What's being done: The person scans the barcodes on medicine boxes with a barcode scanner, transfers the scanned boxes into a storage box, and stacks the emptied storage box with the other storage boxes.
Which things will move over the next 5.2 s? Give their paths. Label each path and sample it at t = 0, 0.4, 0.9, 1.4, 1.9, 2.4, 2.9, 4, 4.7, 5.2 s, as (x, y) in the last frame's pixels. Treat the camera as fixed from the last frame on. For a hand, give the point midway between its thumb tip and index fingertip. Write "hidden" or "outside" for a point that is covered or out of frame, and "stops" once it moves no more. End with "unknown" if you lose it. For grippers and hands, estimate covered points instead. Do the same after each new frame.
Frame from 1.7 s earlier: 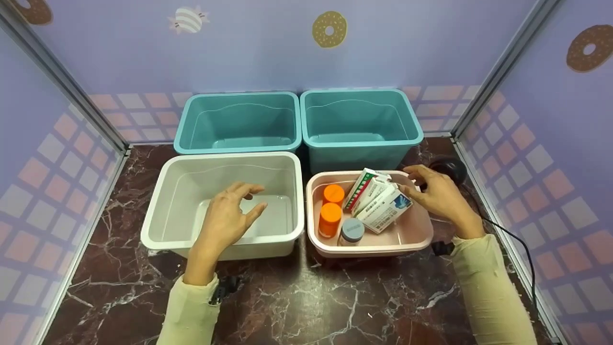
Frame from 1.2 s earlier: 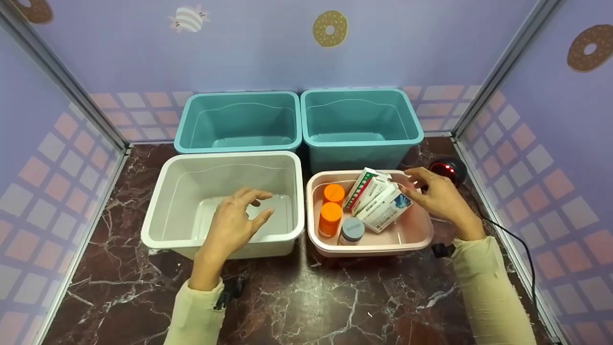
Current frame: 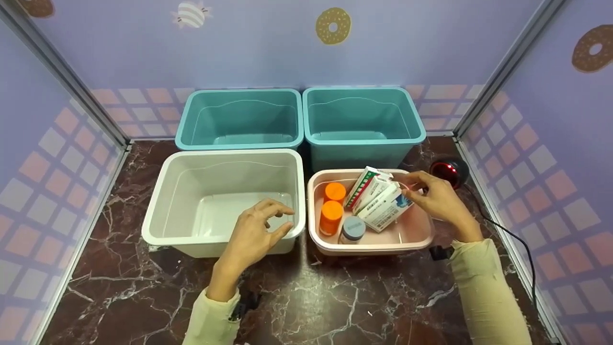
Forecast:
left hand: (291, 215) (298, 218) (307, 225) (319, 231) (331, 238) (337, 243) stops
right hand: (398, 183) (399, 184) (399, 185) (399, 185) (400, 186) (398, 187) (396, 186) (393, 188) (390, 191) (388, 196)

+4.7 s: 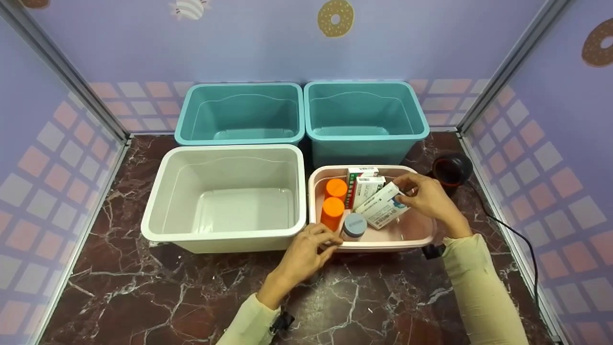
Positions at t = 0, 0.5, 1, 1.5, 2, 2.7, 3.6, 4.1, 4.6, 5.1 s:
white and blue medicine box: (384, 206) (383, 208) (385, 209) (389, 206) (397, 199) (416, 182) (446, 172) (456, 174) (458, 179) (453, 185)
right hand: (392, 187) (390, 192) (391, 195) (395, 194) (405, 186) (432, 168) (464, 159) (476, 162) (478, 167) (472, 174)

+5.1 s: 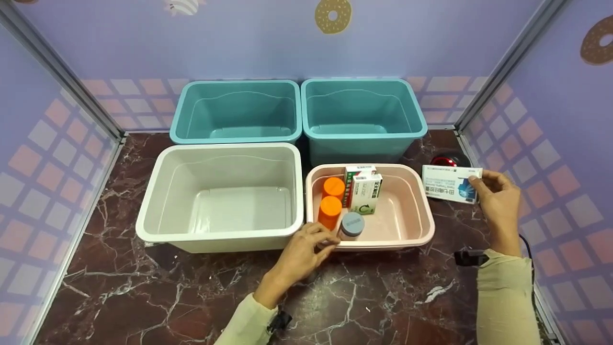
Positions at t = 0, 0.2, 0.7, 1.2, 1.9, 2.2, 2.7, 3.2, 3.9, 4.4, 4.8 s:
white and blue medicine box: (451, 184) (449, 187) (445, 192) (444, 193) (445, 187) (447, 180) (447, 165) (445, 151) (435, 127) (426, 118) (418, 113)
right hand: (470, 172) (466, 175) (460, 180) (458, 180) (460, 175) (463, 167) (464, 152) (462, 136) (452, 112) (442, 102) (431, 99)

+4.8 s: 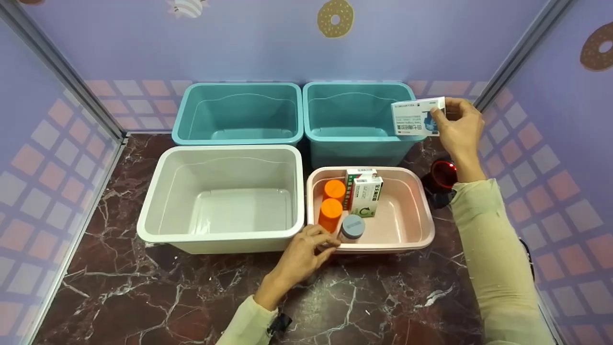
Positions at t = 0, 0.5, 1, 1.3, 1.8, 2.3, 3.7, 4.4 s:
white and blue medicine box: (419, 117) (407, 118) (400, 119) (395, 119) (391, 122) (396, 130) stops
right hand: (432, 103) (419, 103) (410, 104) (405, 106) (399, 108) (401, 109) (390, 131) (386, 148)

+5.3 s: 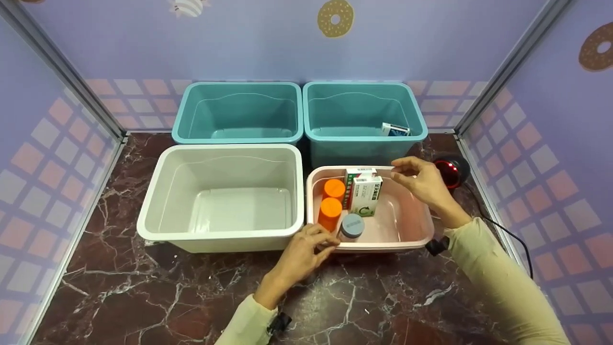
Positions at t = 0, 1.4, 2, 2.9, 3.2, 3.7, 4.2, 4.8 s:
white and green medicine box: (365, 196) (365, 196) (363, 198) (367, 203) (371, 203) (377, 199) (386, 191) (398, 182)
right hand: (388, 166) (378, 184) (375, 185) (373, 193) (376, 193) (383, 188) (392, 179) (405, 169)

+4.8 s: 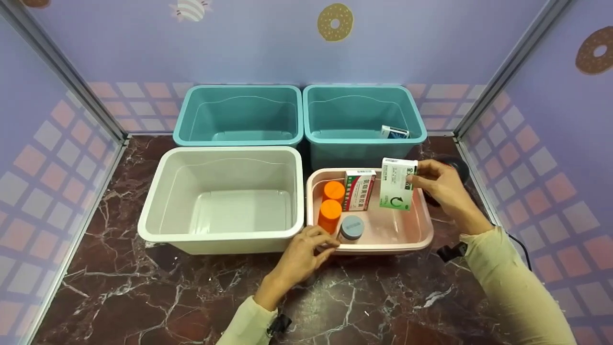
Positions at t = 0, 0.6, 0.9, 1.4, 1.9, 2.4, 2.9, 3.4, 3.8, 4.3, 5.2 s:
white and green medicine box: (397, 184) (418, 179) (429, 177) (443, 176) (446, 181) (443, 189) (438, 198) (437, 206) (438, 210) (441, 202) (446, 180)
right hand: (404, 171) (425, 163) (436, 161) (452, 159) (454, 163) (450, 171) (445, 181) (442, 190) (443, 194) (447, 186) (454, 164)

